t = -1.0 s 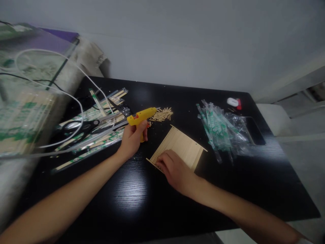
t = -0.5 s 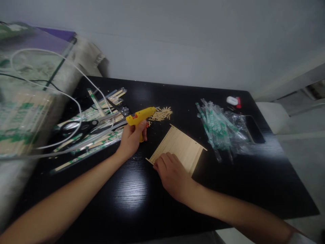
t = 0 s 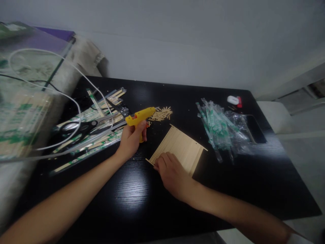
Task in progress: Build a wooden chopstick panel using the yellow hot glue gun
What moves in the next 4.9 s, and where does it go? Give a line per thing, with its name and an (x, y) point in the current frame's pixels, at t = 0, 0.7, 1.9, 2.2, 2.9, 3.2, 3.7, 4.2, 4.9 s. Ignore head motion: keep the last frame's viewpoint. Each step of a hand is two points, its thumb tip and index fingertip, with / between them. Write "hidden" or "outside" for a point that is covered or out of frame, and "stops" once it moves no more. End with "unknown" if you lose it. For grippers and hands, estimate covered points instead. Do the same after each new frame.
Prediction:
yellow hot glue gun: (139, 118) (139, 118) (140, 118) (140, 118) (152, 125) (149, 122) (151, 124) (154, 129) (142, 124)
wooden chopstick panel: (177, 155) (177, 155) (177, 155) (177, 155) (182, 152) (178, 149) (184, 150) (189, 149) (188, 139)
left hand: (148, 120)/(146, 130) (147, 120)/(148, 129) (147, 120)/(148, 127) (148, 120)/(148, 128) (159, 128)/(159, 135) (156, 126)/(157, 133) (157, 127)/(158, 134) (159, 132)/(159, 139) (147, 126)/(149, 134)
right hand: (156, 164)/(156, 169) (162, 159)/(162, 161) (166, 153)/(169, 159) (192, 148)/(190, 150) (195, 149)/(193, 145) (187, 147)/(186, 142) (190, 140)/(189, 136) (194, 133)/(193, 128) (171, 123)/(169, 120)

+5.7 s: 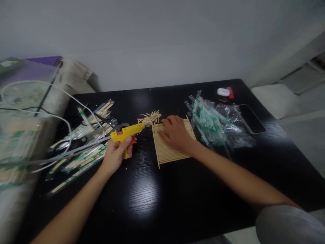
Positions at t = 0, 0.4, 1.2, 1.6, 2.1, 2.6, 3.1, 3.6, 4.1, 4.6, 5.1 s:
wooden chopstick panel: (174, 142) (176, 151) stops
left hand: (133, 136)/(136, 141) (131, 136)/(136, 140) (133, 137)/(137, 144) (134, 138)/(136, 148) (136, 138)/(136, 148) (137, 138)/(137, 149) (137, 138)/(136, 150) (138, 139)/(137, 150) (138, 139)/(139, 146) (137, 139)/(138, 149) (137, 140)/(136, 151)
right hand: (159, 131)/(161, 124) (160, 126)/(162, 130) (164, 137)/(162, 140) (167, 140)/(162, 138) (168, 130)/(166, 130) (164, 136)/(162, 138) (172, 129)/(167, 130) (161, 142)/(156, 140) (163, 138)/(157, 139) (162, 140)/(161, 135) (165, 137)/(162, 135)

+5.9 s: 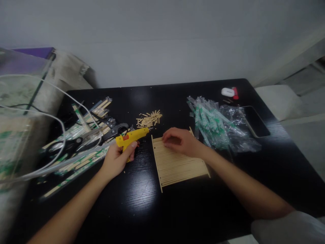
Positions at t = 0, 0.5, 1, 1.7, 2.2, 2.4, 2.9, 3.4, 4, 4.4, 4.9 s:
right hand: (165, 145)/(165, 144) (164, 146)/(165, 149) (171, 131)/(170, 131) (167, 135)/(168, 135) (165, 137)/(173, 139) (164, 138)/(173, 139) (162, 139)/(173, 139) (163, 137)/(173, 139) (164, 137)/(169, 138) (166, 134)/(168, 137) (168, 134)/(167, 135)

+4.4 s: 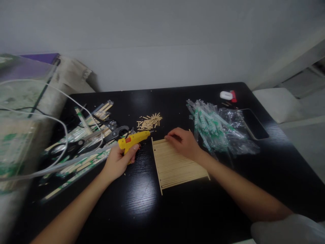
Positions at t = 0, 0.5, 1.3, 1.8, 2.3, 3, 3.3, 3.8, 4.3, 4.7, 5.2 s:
yellow hot glue gun: (133, 141) (133, 141) (133, 141) (133, 141) (133, 141) (135, 142) (135, 145) (136, 145) (136, 144) (136, 145) (143, 171)
left hand: (138, 146)/(134, 160) (138, 145)/(134, 160) (139, 146)/(134, 160) (138, 146)/(134, 160) (138, 145)/(134, 160) (138, 146)/(133, 161) (140, 149)/(136, 159) (141, 151)/(136, 159) (141, 149)/(140, 155) (141, 153)/(140, 159) (142, 176)/(141, 184)
right hand: (166, 136)/(168, 140) (167, 137)/(167, 137) (174, 132)/(170, 123) (171, 135)/(168, 130) (168, 137)/(165, 136) stops

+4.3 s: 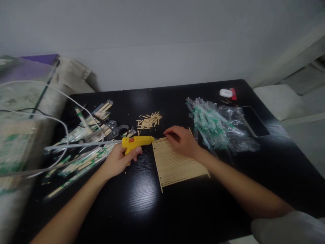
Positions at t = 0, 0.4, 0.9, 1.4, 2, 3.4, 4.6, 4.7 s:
yellow hot glue gun: (136, 142) (136, 144) (142, 169) (137, 163) (132, 153) (135, 143) (123, 137) (124, 136)
left hand: (141, 148)/(140, 154) (141, 151)/(140, 157) (142, 174)/(141, 182) (140, 167)/(135, 177) (132, 152)/(131, 165) (139, 140)/(149, 140) (128, 134)/(132, 143) (128, 134)/(132, 143)
right hand: (168, 135)/(164, 135) (168, 136)/(164, 136) (168, 135)/(164, 135) (167, 138)/(163, 139) (163, 183)/(156, 166) (194, 153)/(192, 146) (195, 164)/(194, 146) (197, 159)/(193, 144)

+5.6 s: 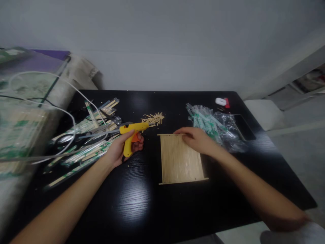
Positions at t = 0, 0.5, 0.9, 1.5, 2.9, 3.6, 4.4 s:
yellow hot glue gun: (132, 131) (134, 132) (135, 132) (139, 134) stops
wooden chopstick panel: (181, 158) (174, 159) (173, 157) stops
left hand: (136, 130)/(140, 138) (138, 131)/(143, 138) (139, 131)/(144, 139) (145, 134)/(146, 143) stops
right hand: (184, 136)/(174, 135) (171, 135)/(164, 135) (170, 147)/(163, 141) (169, 149)/(164, 145) (163, 156)/(162, 145) (172, 145)/(165, 144) (172, 144)/(166, 143)

